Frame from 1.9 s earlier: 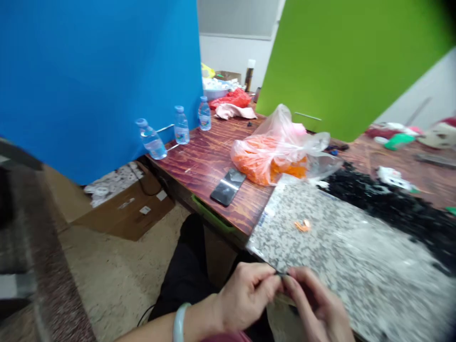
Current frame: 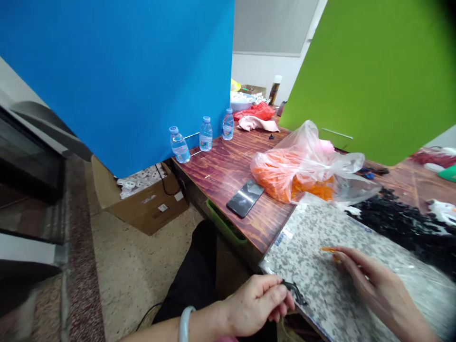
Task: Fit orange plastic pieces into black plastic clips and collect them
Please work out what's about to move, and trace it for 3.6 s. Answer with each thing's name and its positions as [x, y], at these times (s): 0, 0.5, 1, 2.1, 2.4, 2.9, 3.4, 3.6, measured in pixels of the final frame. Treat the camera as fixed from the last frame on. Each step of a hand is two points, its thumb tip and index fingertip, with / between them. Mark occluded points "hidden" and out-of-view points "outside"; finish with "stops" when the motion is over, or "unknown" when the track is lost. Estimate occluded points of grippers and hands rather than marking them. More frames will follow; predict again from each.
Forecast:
black plastic clip: [294, 291] [293, 282] [297, 275] [293, 279] [296, 278] [298, 276] [298, 281] [299, 282]
orange plastic piece: [331, 252] [327, 266] [327, 262] [298, 282] [304, 280] [319, 275] [302, 285] [303, 286]
left hand: [291, 285]/[293, 313] [291, 282]/[293, 305] [294, 273]/[295, 293] [286, 270]/[300, 302] [296, 274]/[299, 297] [294, 272]/[303, 293] [295, 278]/[301, 305] [299, 283]/[303, 309]
right hand: [338, 259]/[331, 252] [334, 266]/[323, 251] [335, 265]/[333, 265] [308, 284]/[305, 284] [314, 281]/[308, 281] [327, 279]/[320, 277] [315, 289]/[309, 284] [314, 292]/[308, 286]

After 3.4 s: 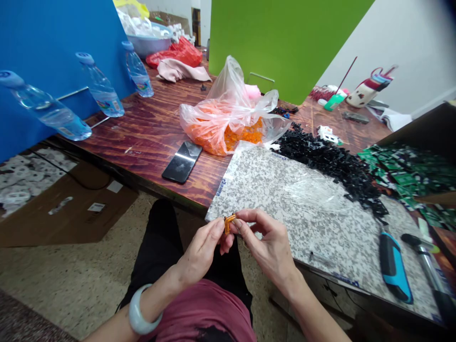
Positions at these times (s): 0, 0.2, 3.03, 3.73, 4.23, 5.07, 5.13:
black plastic clip: [228, 221] [228, 222] [212, 239] [257, 264] [266, 265] outside outside
orange plastic piece: [229, 223] [230, 224] [211, 243] [256, 267] [265, 269] outside outside
left hand: [224, 220]/[233, 238] [227, 223]/[234, 240] [207, 253]/[213, 259] [250, 273]/[252, 281] [256, 270]/[260, 271] [249, 262]/[256, 257] [249, 262]/[255, 258]

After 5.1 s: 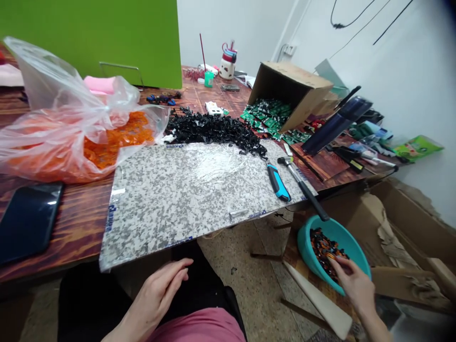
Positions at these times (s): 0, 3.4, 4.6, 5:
black plastic clip: hidden [233, 160] [141, 258] [140, 250]
left hand: [184, 274]/[193, 262] [167, 265]/[183, 263] [128, 258]/[155, 248] [134, 258]/[156, 242]
right hand: [328, 257]/[334, 262] [241, 154]/[238, 161] [216, 193]/[221, 194] [146, 264]/[146, 273]

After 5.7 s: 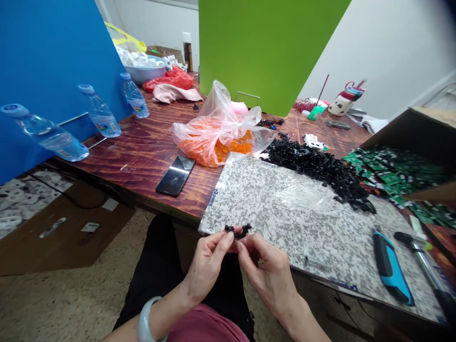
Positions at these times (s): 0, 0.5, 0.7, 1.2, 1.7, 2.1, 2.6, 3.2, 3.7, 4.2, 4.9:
black plastic clip: [238, 231] [237, 232] [236, 229] [237, 236] [238, 249] [236, 253] [235, 252] [235, 248] [235, 248] [235, 247] [230, 256]
left hand: [236, 234]/[247, 238] [235, 233]/[243, 237] [233, 231]/[241, 239] [236, 241]/[235, 257] [234, 256]/[231, 279] [233, 249]/[238, 259] [233, 250]/[238, 257] [235, 251]/[242, 255] [234, 253]/[241, 255] [233, 250]/[240, 253] [230, 258]/[236, 269]
right hand: [241, 246]/[240, 254] [238, 248]/[236, 259] [237, 247]/[236, 248] [242, 245]/[242, 235] [240, 261]/[234, 249] [239, 264]/[243, 252] [236, 265]/[240, 252] [239, 258]/[239, 249] [239, 258]/[238, 250] [240, 257]/[239, 247] [235, 260]/[239, 264]

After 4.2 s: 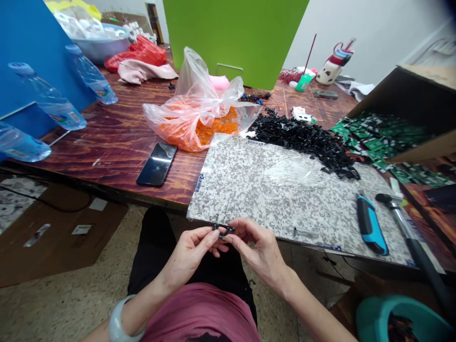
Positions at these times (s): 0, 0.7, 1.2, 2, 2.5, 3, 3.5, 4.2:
black plastic clip: [223, 229] [219, 238] [222, 238] [216, 227] [217, 232] [216, 231] [205, 221] [192, 227]
left hand: [221, 233]/[229, 234] [219, 241]/[226, 249] [219, 239]/[227, 239] [219, 234]/[227, 236] [216, 238]/[217, 255] [216, 239]/[214, 257] [201, 225]/[206, 236] [185, 227]/[193, 239]
right hand: [228, 238]/[228, 228] [223, 242]/[228, 245] [227, 245]/[227, 233] [231, 236]/[229, 231] [224, 233]/[223, 238] [220, 233]/[220, 242] [252, 145]/[248, 146] [263, 136]/[266, 143]

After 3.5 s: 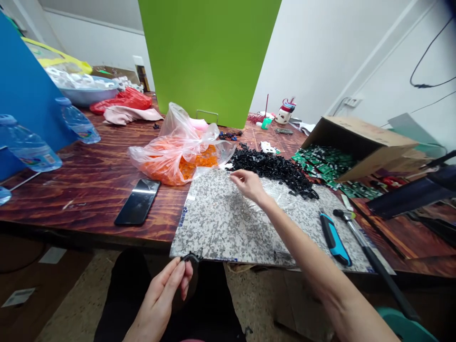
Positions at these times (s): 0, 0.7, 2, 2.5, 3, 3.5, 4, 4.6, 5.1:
black plastic clip: [191, 258] [177, 267] hidden [182, 270] [180, 267] [189, 259] [202, 258] [202, 260] [202, 263]
small bunch of black clips: hidden [240, 179] [240, 195] stops
handful of orange plastic pieces: hidden hidden [206, 161] [210, 209] stops
orange plastic piece: hidden hidden hidden hidden [221, 220] [230, 217] [209, 269] [204, 261] [204, 265]
left hand: [187, 263]/[193, 276] [170, 269]/[179, 282] unknown
right hand: [231, 179]/[228, 179] [239, 170]/[243, 175] [198, 160]/[200, 156] [208, 205]/[206, 204] [225, 220]/[225, 217] [236, 217]/[235, 219] [218, 265]/[211, 261] [216, 261]/[206, 252] [216, 266]/[204, 257]

